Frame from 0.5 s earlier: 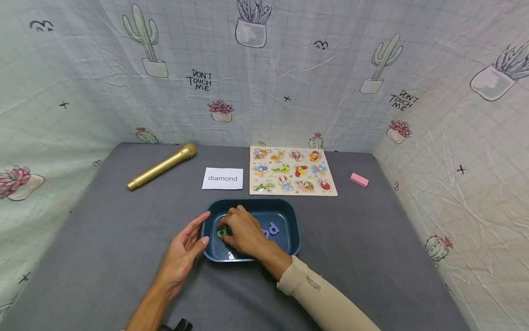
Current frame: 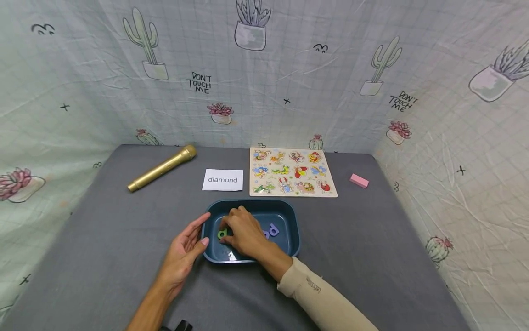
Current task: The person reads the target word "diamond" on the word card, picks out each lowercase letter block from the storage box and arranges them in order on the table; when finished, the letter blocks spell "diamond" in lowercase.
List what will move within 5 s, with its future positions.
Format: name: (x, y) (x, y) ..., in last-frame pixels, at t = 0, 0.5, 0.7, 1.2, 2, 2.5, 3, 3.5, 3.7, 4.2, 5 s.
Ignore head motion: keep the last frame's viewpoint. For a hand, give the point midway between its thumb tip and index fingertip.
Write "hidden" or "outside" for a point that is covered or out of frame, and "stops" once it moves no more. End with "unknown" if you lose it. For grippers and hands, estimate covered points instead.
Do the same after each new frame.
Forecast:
green letter d block: (222, 234) (224, 227) (229, 225) (249, 221) (286, 212) (307, 212) (310, 221) stops
right hand: (218, 235) (219, 229) (225, 227) (245, 223) (283, 213) (303, 214) (308, 224) (308, 226) (308, 227) (307, 214) (261, 227)

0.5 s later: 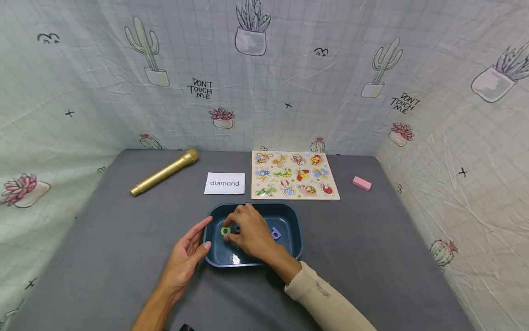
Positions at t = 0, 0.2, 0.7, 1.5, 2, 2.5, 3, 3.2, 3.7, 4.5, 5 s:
green letter d block: (226, 231) (231, 229) (250, 224) (287, 215) (308, 215) (312, 224) stops
right hand: (221, 233) (226, 231) (246, 226) (284, 216) (305, 217) (310, 226) (310, 229) (310, 230) (309, 217) (262, 231) (238, 236)

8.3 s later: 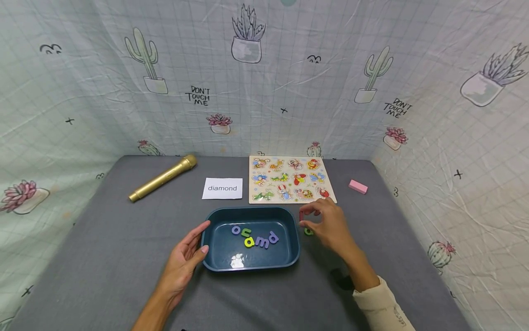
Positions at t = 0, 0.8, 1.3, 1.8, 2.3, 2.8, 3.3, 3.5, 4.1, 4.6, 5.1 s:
red letter i block: (302, 217) (319, 225) (317, 228) stops
yellow letter a block: (249, 243) (249, 243) (249, 243) (249, 243) (249, 243) (249, 243) (249, 243) (249, 243) (250, 243) (250, 237) (260, 229)
right hand: (299, 219) (317, 227) (315, 230) (314, 220) (289, 217) (255, 231) (243, 244) (243, 246) (245, 246) (247, 240) (256, 232)

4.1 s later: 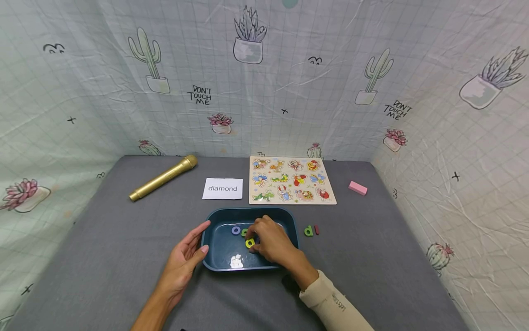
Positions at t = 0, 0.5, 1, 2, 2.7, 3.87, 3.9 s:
yellow letter a block: (250, 243) (250, 237) (260, 228) (299, 218) (323, 226) stops
right hand: (245, 245) (247, 240) (256, 232) (296, 220) (321, 228) stops

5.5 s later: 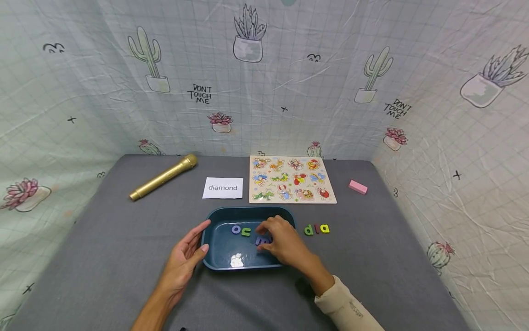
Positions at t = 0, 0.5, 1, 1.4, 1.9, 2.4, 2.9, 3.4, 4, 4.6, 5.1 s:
purple letter m block: (262, 242) (262, 242) (260, 241) (263, 233) (277, 222) (296, 217) (315, 217) (335, 219) (338, 226) stops
right hand: (255, 242) (257, 245) (255, 242) (258, 235) (273, 224) (293, 219) (312, 220) (332, 221) (336, 228) (335, 231) (332, 220)

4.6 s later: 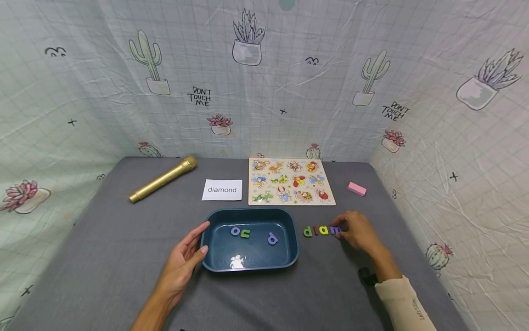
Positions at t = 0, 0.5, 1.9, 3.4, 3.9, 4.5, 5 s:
right hand: (333, 233) (330, 221) (260, 221) (233, 233) (231, 236) (233, 240) (233, 233)

